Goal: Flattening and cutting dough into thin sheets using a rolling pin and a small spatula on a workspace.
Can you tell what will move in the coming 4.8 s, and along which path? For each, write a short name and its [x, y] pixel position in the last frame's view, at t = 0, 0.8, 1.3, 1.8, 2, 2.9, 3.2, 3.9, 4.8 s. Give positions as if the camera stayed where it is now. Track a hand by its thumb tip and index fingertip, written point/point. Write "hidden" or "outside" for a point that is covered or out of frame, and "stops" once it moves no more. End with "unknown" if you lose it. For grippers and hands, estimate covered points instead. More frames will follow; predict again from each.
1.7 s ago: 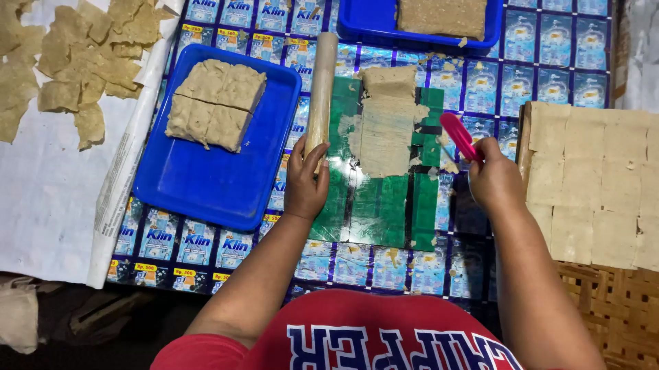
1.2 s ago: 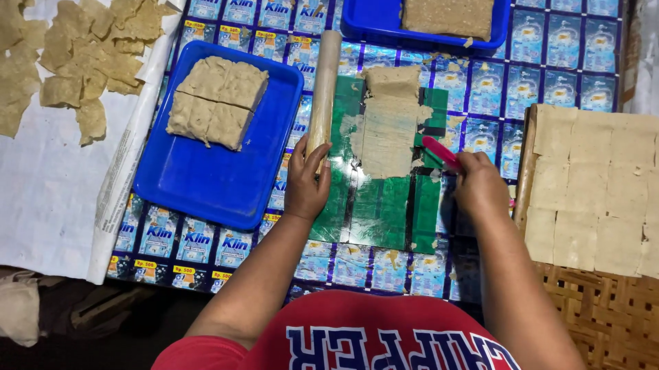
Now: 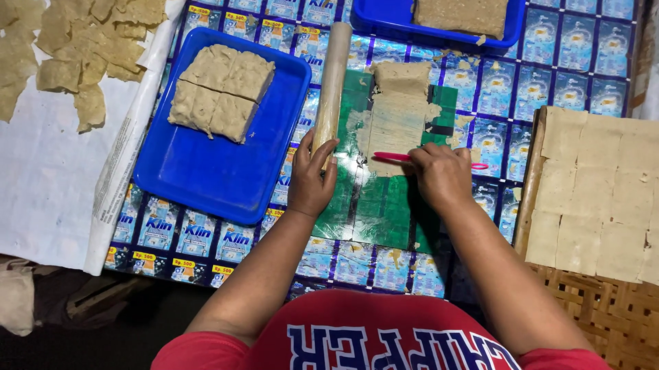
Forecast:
pink plastic spatula: [412, 158] [460, 131] [429, 125] [429, 129] [451, 166] [367, 195] [382, 207] [436, 194] [436, 175]
small dough scrap: hidden [391, 168] [391, 168] [391, 168] [391, 168] [348, 181] [351, 183] [360, 189] hidden
left hand: [334, 158]/[339, 140] [333, 159]/[339, 141] [334, 159]/[339, 142] [333, 161]/[338, 143] [333, 160]/[339, 142] [340, 164]/[344, 144] [359, 186]/[366, 182] [352, 173]/[360, 152] [398, 180]/[387, 145]
right hand: [413, 163]/[412, 162] [466, 135]/[461, 137] [431, 130]/[429, 130] [429, 135]/[434, 130] [446, 173]/[454, 181] [380, 215]/[369, 194] [396, 222]/[377, 205] [439, 215]/[436, 194] [441, 195]/[430, 174]

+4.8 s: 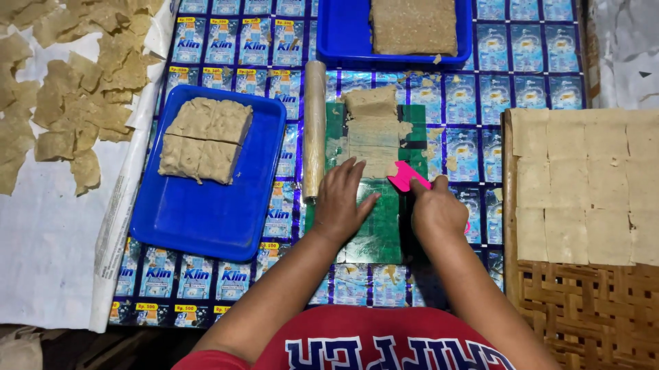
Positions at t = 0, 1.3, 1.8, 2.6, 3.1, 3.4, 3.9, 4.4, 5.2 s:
wooden rolling pin: [314, 131] [314, 131] [314, 131] [314, 131] [314, 131] [314, 131] [314, 131] [329, 124] [326, 124]
pink plastic spatula: [417, 183] [420, 180] [432, 188] [432, 188] [432, 188] [432, 188] [432, 188] [433, 181] [360, 168]
thin cut dough square: [373, 161] [345, 148] [382, 189] outside outside outside outside hidden hidden
small dough scrap: hidden [353, 210] [353, 210] [353, 210] [353, 210] [353, 210] [353, 210] [353, 210] [371, 151]
left hand: [379, 193]/[363, 162] [341, 147]/[343, 138] [359, 174]/[362, 173] [451, 249]/[455, 237] [449, 247]/[454, 235] [449, 245]/[455, 234] [447, 246]/[454, 236] [339, 199]/[341, 178] [328, 192]/[332, 174]
right hand: [424, 202]/[411, 183] [412, 190]/[420, 205] [430, 183]/[403, 183] outside outside outside outside [444, 197]/[441, 176] [376, 181]/[367, 170]

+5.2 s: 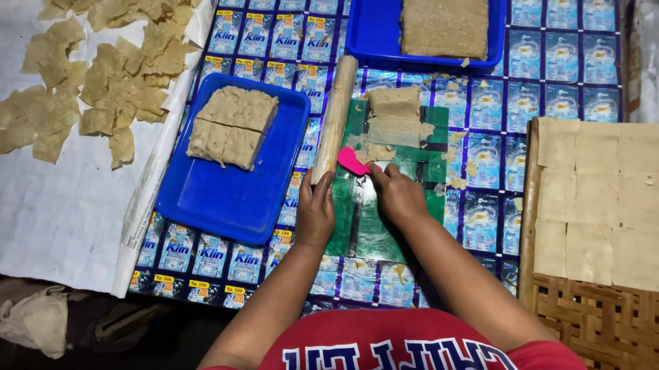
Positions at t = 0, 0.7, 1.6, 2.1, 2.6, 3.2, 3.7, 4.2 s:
wooden rolling pin: [335, 123] [334, 121] [340, 114] [343, 110] [343, 110] [344, 104] [368, 115] [397, 129]
pink plastic spatula: [364, 169] [437, 159] [433, 102] [421, 146] [420, 149] [442, 143] [456, 169] [456, 169]
flattened dough piece: [394, 115] [394, 115] [394, 122] [398, 130] [405, 127] [396, 133] stops
left hand: [330, 190]/[335, 172] [329, 191]/[335, 170] [354, 167]/[359, 147] [379, 149]/[386, 122] [400, 149]/[394, 113] [360, 135]/[352, 96] [336, 149]/[346, 107] [380, 113]/[367, 120]
right hand: [378, 183]/[371, 172] [437, 172]/[439, 169] [442, 109]/[437, 105] [438, 151]/[415, 141] [433, 171]/[418, 145] [456, 171]/[445, 146] [502, 133]/[499, 122] [425, 110]/[437, 125]

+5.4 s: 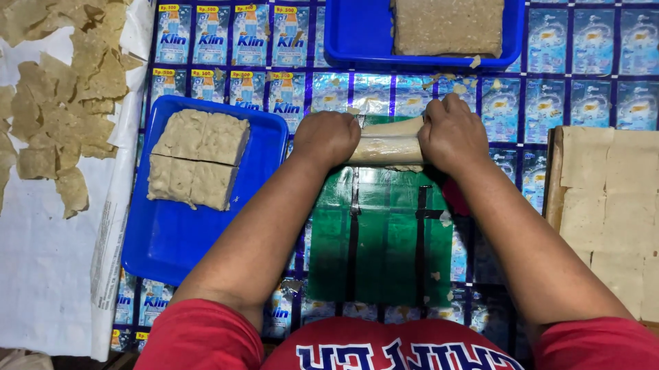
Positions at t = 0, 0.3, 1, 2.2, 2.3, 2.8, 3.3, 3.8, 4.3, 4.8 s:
wooden rolling pin: [387, 148] [391, 153] [388, 184] [390, 168] [389, 167] [382, 186] [383, 219] [387, 177] [382, 184] [375, 215]
left hand: [355, 122]/[348, 132] [353, 124]/[348, 115] [362, 176]/[356, 143] [359, 137]/[353, 110] [353, 137]/[345, 102] [351, 176]/[347, 147] [351, 231]/[347, 198] [356, 153]/[353, 125] [349, 169]/[346, 138] [345, 231]/[339, 199]
right hand: [431, 123]/[433, 120] [433, 132]/[433, 91] [410, 186]/[438, 148] [419, 140]/[439, 110] [418, 137]/[440, 102] [409, 181]/[429, 147] [410, 237]/[433, 202] [410, 158]/[435, 126] [405, 176]/[427, 140] [402, 240]/[422, 200]

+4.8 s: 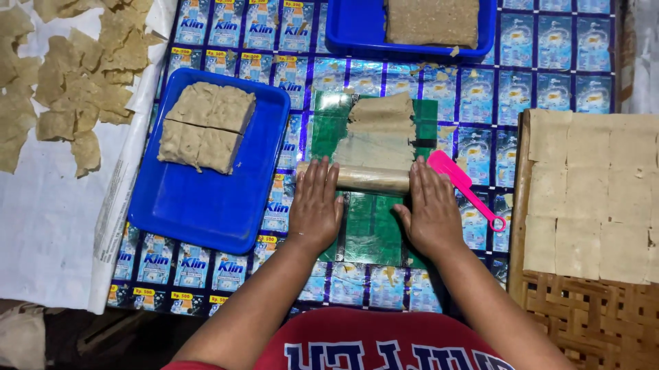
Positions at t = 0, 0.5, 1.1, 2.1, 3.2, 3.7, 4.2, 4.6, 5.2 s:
wooden rolling pin: [369, 179] [375, 170] [379, 151] [383, 143] [375, 188] [312, 135] stops
pink plastic spatula: [463, 187] [463, 187] [463, 187] hidden [452, 183] [457, 187] [412, 221] [413, 199] [416, 163]
left hand: [340, 196]/[336, 165] [349, 169]/[342, 139] [353, 126]/[342, 104] [357, 113]/[342, 86] [346, 202]/[343, 177] [323, 184]/[311, 154] [328, 192]/[324, 170] stops
right hand: [394, 203]/[412, 164] [398, 180]/[420, 144] [402, 131]/[423, 101] [405, 112]/[424, 82] [465, 184]/[465, 175] [456, 214]/[467, 197] [408, 235]/[415, 237] [409, 213]/[415, 214] [414, 175]/[421, 177]

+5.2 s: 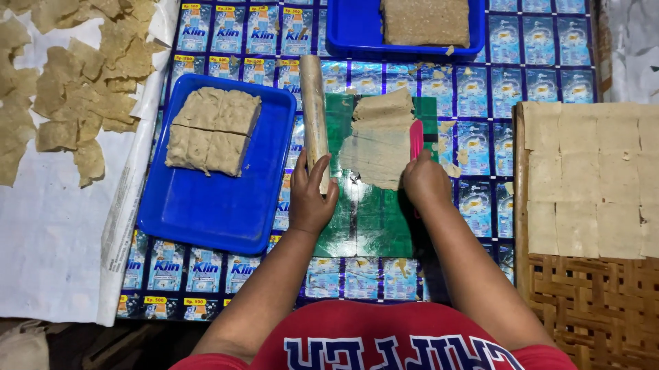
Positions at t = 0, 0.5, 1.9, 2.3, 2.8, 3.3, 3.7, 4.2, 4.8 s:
pink plastic spatula: [416, 149] [366, 192] [463, 147] [450, 137] [422, 134] [385, 131] [458, 151] [436, 169] [399, 168]
right hand: [414, 161]/[421, 164] [365, 207]/[371, 203] [465, 160]/[466, 150] [451, 140]/[451, 140] [422, 138]/[424, 139] [384, 135]/[385, 136] [459, 156]/[460, 153] [438, 171]/[434, 171] [401, 173]/[398, 171]

